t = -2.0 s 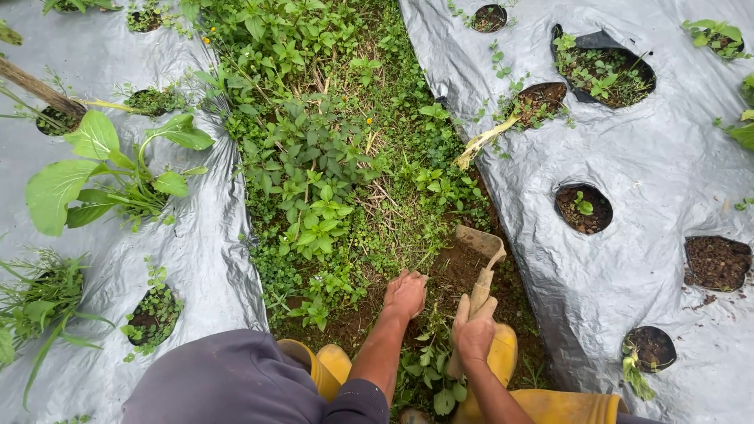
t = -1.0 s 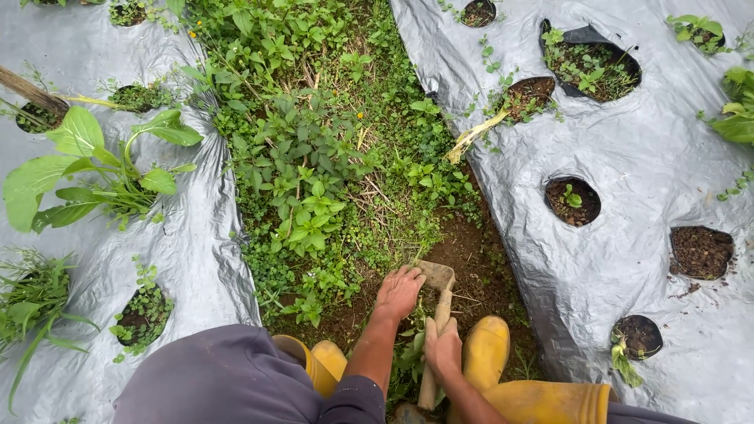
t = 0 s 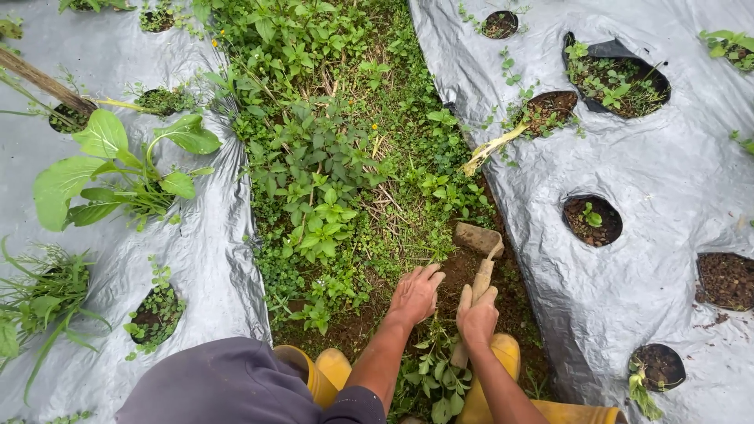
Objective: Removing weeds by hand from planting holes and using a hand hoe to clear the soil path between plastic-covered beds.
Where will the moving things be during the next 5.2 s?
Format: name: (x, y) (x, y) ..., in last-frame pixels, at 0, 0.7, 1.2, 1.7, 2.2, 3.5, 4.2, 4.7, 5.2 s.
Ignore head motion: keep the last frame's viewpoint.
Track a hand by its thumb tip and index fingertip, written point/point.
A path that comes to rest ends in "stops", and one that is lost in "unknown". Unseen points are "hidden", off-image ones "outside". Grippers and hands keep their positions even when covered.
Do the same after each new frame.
wooden-handled hand hoe: (482, 278) (477, 285) (476, 273) (472, 271) (474, 271) (468, 282) (452, 314) (477, 293) (477, 294)
left hand: (425, 292)/(441, 273) (428, 288)/(432, 265) (421, 289)/(431, 265) (423, 291)/(431, 269) (426, 295)/(431, 279) (416, 307)/(422, 313) (421, 295)/(434, 279) (422, 298)/(412, 310) (422, 300)/(418, 304)
right hand: (469, 287)/(479, 296) (463, 294)/(472, 303) (462, 281)/(471, 290) (459, 280)/(468, 290) (459, 280)/(468, 289) (454, 293)/(465, 302) (442, 327)/(449, 333) (463, 303)/(470, 313) (465, 300)/(474, 312)

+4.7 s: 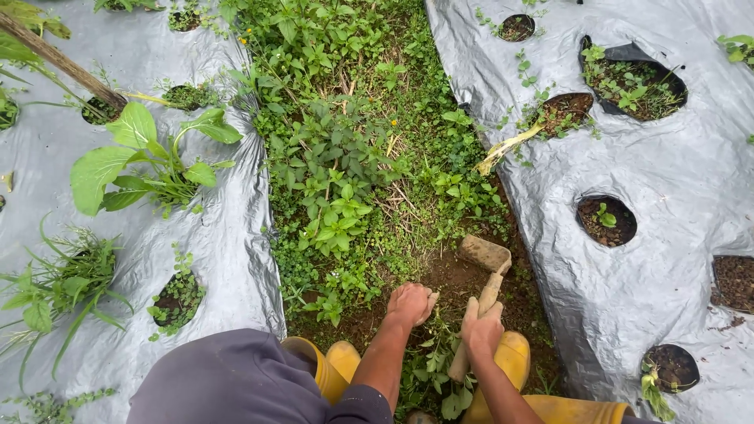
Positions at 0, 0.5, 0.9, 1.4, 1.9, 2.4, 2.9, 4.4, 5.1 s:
wooden-handled hand hoe: (489, 291) (489, 292) (487, 287) (468, 307) (471, 283) (467, 280) (457, 304) (463, 291) (444, 282)
left hand: (433, 295)/(423, 307) (433, 297)/(429, 300) (432, 296)/(428, 297) (413, 298)/(440, 279) (424, 300)/(416, 303) (418, 296)/(415, 290) (420, 301)/(418, 289) (404, 309)/(408, 309) (409, 306)/(406, 311)
right hand: (475, 300)/(482, 311) (476, 298)/(485, 310) (474, 295)/(483, 306) (453, 320)/(466, 321) (459, 295)/(467, 301) (451, 296)/(461, 302) (440, 322)/(454, 325) (450, 309)/(460, 310) (431, 304)/(442, 302)

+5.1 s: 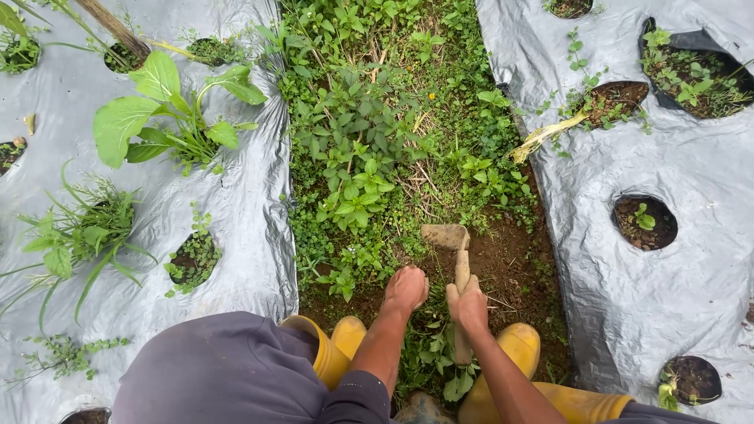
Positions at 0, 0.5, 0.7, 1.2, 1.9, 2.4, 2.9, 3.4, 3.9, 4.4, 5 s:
wooden-handled hand hoe: (462, 269) (459, 269) (459, 279) (478, 272) (463, 285) (463, 293) (458, 304) (482, 275) (463, 266) (459, 250) (444, 254)
left hand: (422, 288)/(418, 294) (420, 284)/(416, 279) (421, 282)/(420, 269) (416, 293)/(415, 293) (422, 287)/(425, 280) (421, 304)/(419, 305) (422, 309)/(422, 305) (420, 293)/(420, 292) (411, 278)/(412, 265) (410, 277)/(407, 252) (409, 277)/(407, 252)
right hand: (447, 289)/(458, 288) (449, 289)/(458, 290) (445, 301)/(457, 300) (455, 294)/(468, 296) (454, 305)/(465, 304) (454, 316)/(463, 315) (454, 330)/(462, 327) (468, 296)/(475, 297) (450, 286)/(456, 288) (443, 272)/(451, 272) (433, 279)/(442, 279)

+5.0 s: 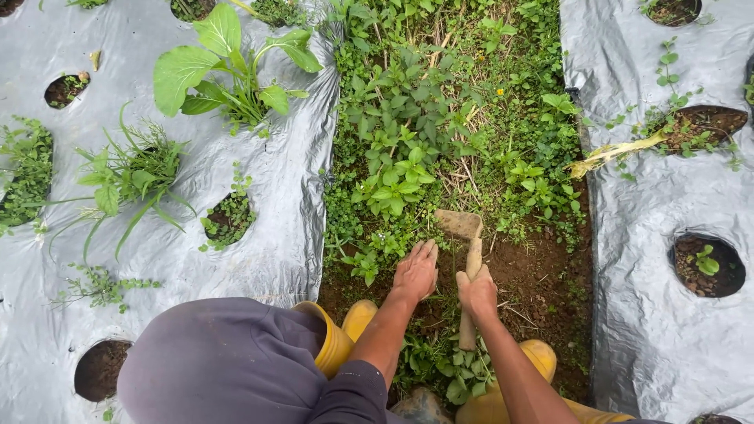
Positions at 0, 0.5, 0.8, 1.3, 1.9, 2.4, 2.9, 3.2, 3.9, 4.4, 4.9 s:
wooden-handled hand hoe: (474, 257) (472, 268) (488, 256) (474, 263) (471, 276) (472, 274) (457, 262) (457, 263) (465, 250) (445, 249) (442, 251)
left hand: (434, 273)/(436, 248) (427, 279)/(438, 255) (425, 281)/(435, 259) (425, 276)/(435, 257) (418, 280)/(424, 270) (419, 276)/(421, 271) (418, 276)/(415, 265) (421, 274)/(417, 264) (421, 275)/(416, 263) (419, 276)/(415, 265) (415, 278)/(416, 258)
right hand: (458, 280)/(467, 282) (458, 289)/(465, 291) (471, 277)/(479, 278) (460, 285)/(466, 285) (455, 297)/(464, 297) (455, 293)/(462, 297) (446, 280)/(454, 281) (442, 281)/(452, 281) (440, 266)/(454, 267) (433, 266)/(446, 266) (431, 276)/(438, 274)

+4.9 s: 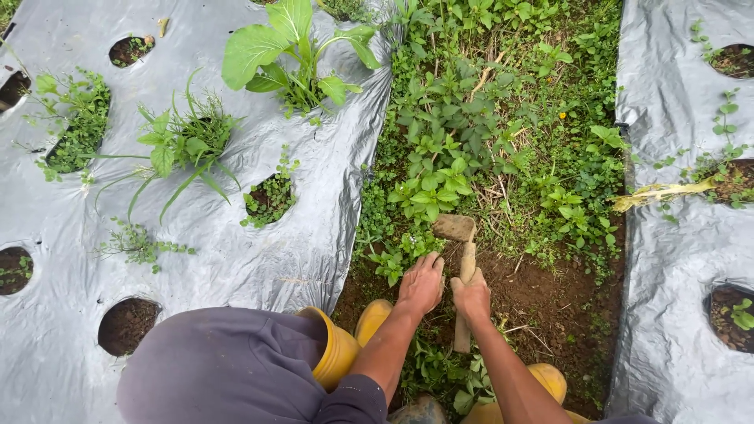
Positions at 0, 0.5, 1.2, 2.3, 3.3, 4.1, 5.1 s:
wooden-handled hand hoe: (468, 261) (488, 257) (470, 259) (480, 262) (467, 267) (469, 282) (478, 281)
left hand: (437, 283)/(440, 264) (440, 276)/(428, 257) (435, 285)/(427, 259) (438, 291)/(430, 271) (430, 283)/(427, 271) (434, 282)/(434, 268) (442, 292)/(439, 280)
right hand: (453, 284)/(461, 283) (460, 269)/(476, 275) (455, 283)/(464, 281) (460, 280)/(467, 283) (453, 288)/(461, 287) (456, 303)/(460, 301) (464, 304)/(471, 303)

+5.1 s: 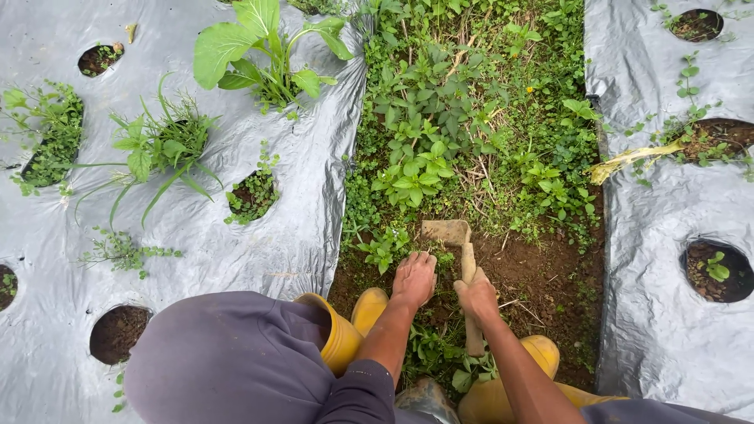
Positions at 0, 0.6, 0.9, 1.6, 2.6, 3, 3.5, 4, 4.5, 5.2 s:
wooden-handled hand hoe: (468, 263) (483, 273) (484, 268) (481, 289) (490, 282) (498, 273) (491, 267) (484, 264) stops
small leafy weed with white flowers: (384, 247) (384, 247) (384, 247) (384, 247) (384, 247) (384, 247) (384, 247) (380, 246) (371, 257) (371, 265)
left hand: (434, 277)/(431, 266) (437, 293)/(436, 288) (436, 298)/(434, 287) (438, 302)/(438, 289) (450, 309)/(444, 292) (420, 262)/(412, 269) (420, 260)/(409, 263) (418, 261)/(411, 239) (410, 257)/(408, 252) (402, 268)/(404, 267)
right hand: (456, 286)/(463, 285) (475, 299)/(481, 296) (472, 291)/(479, 290) (476, 315)/(484, 309) (485, 305)/(493, 295) (482, 294)/(490, 294) (478, 288)/(484, 289) (466, 282)/(473, 285) stops

